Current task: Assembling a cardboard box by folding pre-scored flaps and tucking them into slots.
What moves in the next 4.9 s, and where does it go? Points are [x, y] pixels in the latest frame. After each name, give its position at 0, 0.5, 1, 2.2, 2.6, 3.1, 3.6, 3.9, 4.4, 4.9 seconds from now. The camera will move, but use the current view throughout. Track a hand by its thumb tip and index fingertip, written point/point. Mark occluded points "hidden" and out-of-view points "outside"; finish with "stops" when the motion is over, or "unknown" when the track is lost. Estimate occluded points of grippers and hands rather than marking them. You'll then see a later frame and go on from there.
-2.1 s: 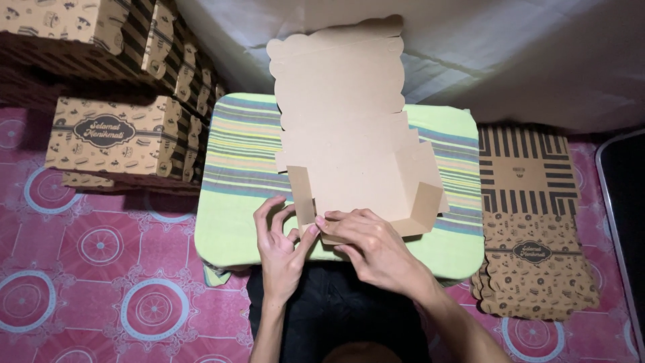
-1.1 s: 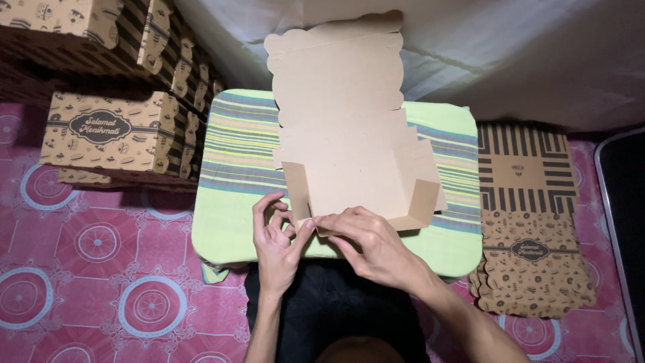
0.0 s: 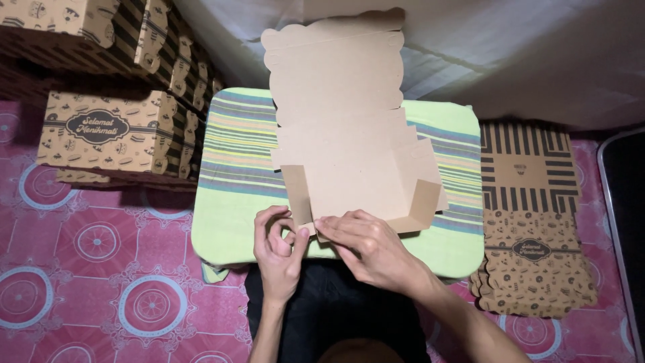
brown cardboard box blank: [345, 131] [335, 134] [338, 137] [342, 141] [341, 141] [344, 144] [344, 148] [339, 151] stops
left hand: [308, 235]/[285, 208] [307, 235]/[305, 214] [315, 240]/[306, 221] [324, 256]/[319, 231] [327, 257]/[322, 232] [325, 261]/[321, 235] [319, 258]/[320, 238] [321, 258]/[321, 237] [319, 259]/[322, 241] [307, 250]/[313, 206]
right hand: [340, 248]/[318, 226] [338, 234]/[325, 213] [321, 236]/[318, 206] [328, 244]/[322, 232] [328, 240]/[329, 250] [330, 252]/[333, 254] [338, 254]/[341, 257] [337, 250]/[338, 258] [341, 248]/[343, 257] [435, 186]/[454, 163]

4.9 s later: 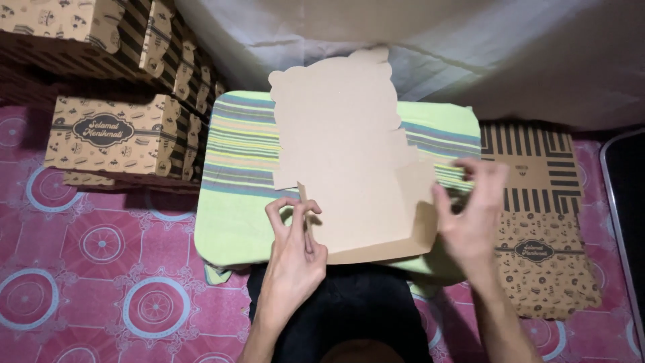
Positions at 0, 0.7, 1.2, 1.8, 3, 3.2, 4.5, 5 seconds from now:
left hand: [310, 250]/[316, 207] [387, 245]/[386, 220] [384, 252]/[392, 227] [384, 254]/[392, 227] [384, 252]/[388, 231] [394, 252]/[394, 229] [392, 248]/[390, 212] [394, 250]/[397, 214]
right hand: [437, 187]/[456, 164] [417, 222]/[426, 180] [406, 240]/[421, 193] [404, 238]/[413, 211] [398, 238]/[400, 245] [399, 237]/[399, 242] stops

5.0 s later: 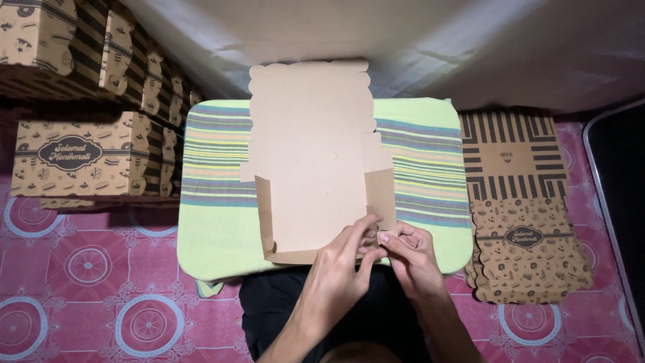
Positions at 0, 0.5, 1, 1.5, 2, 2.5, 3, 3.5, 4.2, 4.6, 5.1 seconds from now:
left hand: [377, 252]/[377, 215] [377, 255]/[378, 220] [379, 260]/[379, 228] [378, 259]/[382, 219] [362, 248]/[371, 239] [360, 240]/[361, 231] [349, 240]/[350, 201] [348, 239]/[357, 208] [357, 236]/[367, 191] [353, 239]/[363, 194] [350, 238]/[358, 192]
right hand: [384, 238]/[381, 239] [384, 240]/[382, 244] [383, 243]/[383, 245] [383, 244]/[378, 239] [379, 241]/[375, 234] [379, 241]/[382, 244] [377, 241]/[377, 243] [376, 240]/[376, 240] [365, 231]/[381, 232] [368, 234]/[364, 213] [372, 245]/[360, 228]

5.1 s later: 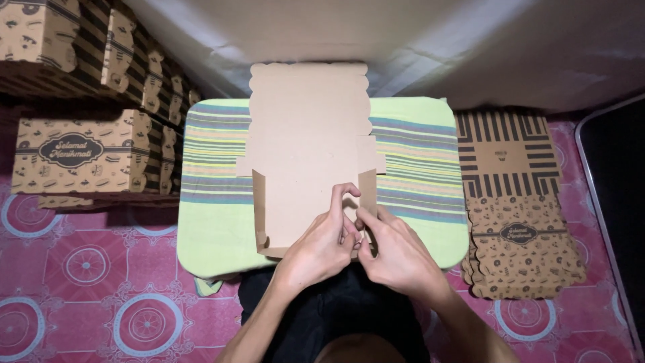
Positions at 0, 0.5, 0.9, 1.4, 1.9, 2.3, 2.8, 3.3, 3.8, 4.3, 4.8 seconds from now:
brown cardboard box blank: [311, 160] [310, 162] [311, 164] [312, 163] [320, 164] [318, 166] [315, 168] [315, 166] [316, 164] [322, 168] [322, 169]
left hand: [347, 238]/[355, 193] [344, 235]/[355, 198] [345, 231]/[362, 201] [352, 221]/[351, 185] [274, 173]/[245, 155] [258, 183]/[250, 153] [259, 169]/[267, 154] [268, 156]/[273, 139] [272, 119]/[247, 82] [260, 118]/[260, 77] [262, 118]/[248, 69]
right hand: [369, 245]/[358, 229] [375, 243]/[363, 225] [369, 241]/[367, 233] [374, 237]/[367, 229] [372, 172]/[387, 147] [373, 182]/[393, 149] [378, 168]/[363, 149] [389, 146]/[358, 132] [351, 118]/[351, 90] [359, 112]/[377, 80] [359, 111]/[356, 84]

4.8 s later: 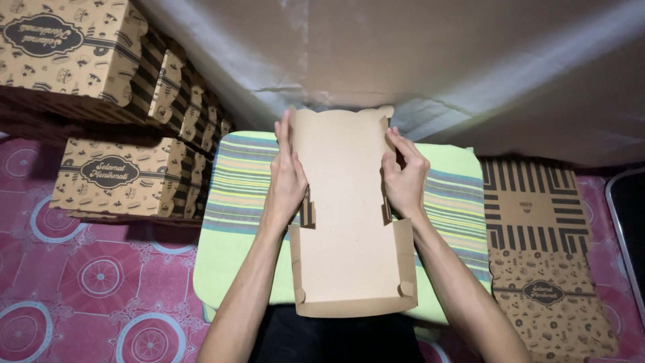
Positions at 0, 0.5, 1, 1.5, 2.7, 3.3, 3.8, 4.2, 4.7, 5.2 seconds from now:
brown cardboard box blank: [347, 210] [352, 213] [352, 215] [349, 217] [353, 218] [348, 211] [351, 212] [352, 211] [362, 232] [364, 234]
left hand: [293, 156]/[287, 112] [299, 145]/[276, 112] [310, 145]/[289, 115] [313, 155]/[311, 147] [310, 150]/[311, 131] [301, 142]/[290, 128] [319, 152]/[309, 150] [304, 138]/[288, 120] [304, 151]/[312, 131] [306, 153]/[307, 146]
right hand: [387, 155]/[387, 130] [380, 153]/[372, 138] [375, 166]/[371, 144] [379, 162]/[373, 149] [380, 161]/[379, 156] [383, 155]/[378, 132] [368, 165]/[382, 135] [384, 150]/[389, 135] [380, 163]/[385, 137] [382, 162]/[386, 140]

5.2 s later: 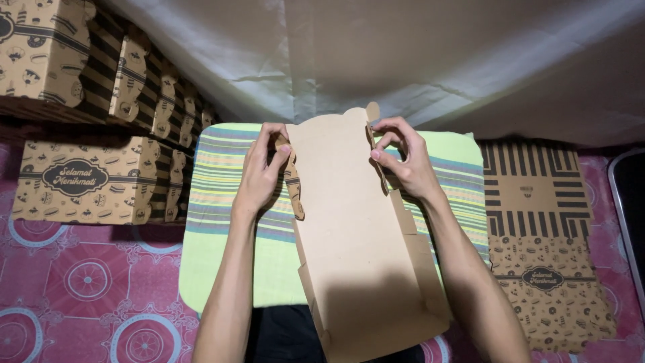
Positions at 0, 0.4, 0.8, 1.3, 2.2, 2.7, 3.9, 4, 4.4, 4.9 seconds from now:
brown cardboard box blank: [354, 230] [354, 230] [354, 230] [357, 230] [358, 230] [358, 232] [352, 215] [353, 215] [354, 233] [365, 231]
left hand: [288, 147]/[289, 138] [288, 148]/[289, 143] [287, 149]/[289, 145] [288, 150]/[289, 144] [288, 151]/[281, 147] [296, 152]/[278, 124] [296, 194]/[271, 153] [319, 247]/[278, 180] [292, 260]/[276, 199] [302, 241]/[301, 230]
right hand: [371, 153]/[374, 128] [371, 154]/[373, 128] [371, 155]/[373, 129] [371, 155]/[373, 129] [371, 154]/[373, 128] [366, 157]/[381, 118] [389, 139]/[399, 105] [393, 140]/[398, 107] [404, 206]/[413, 149] [409, 248]/[431, 223]

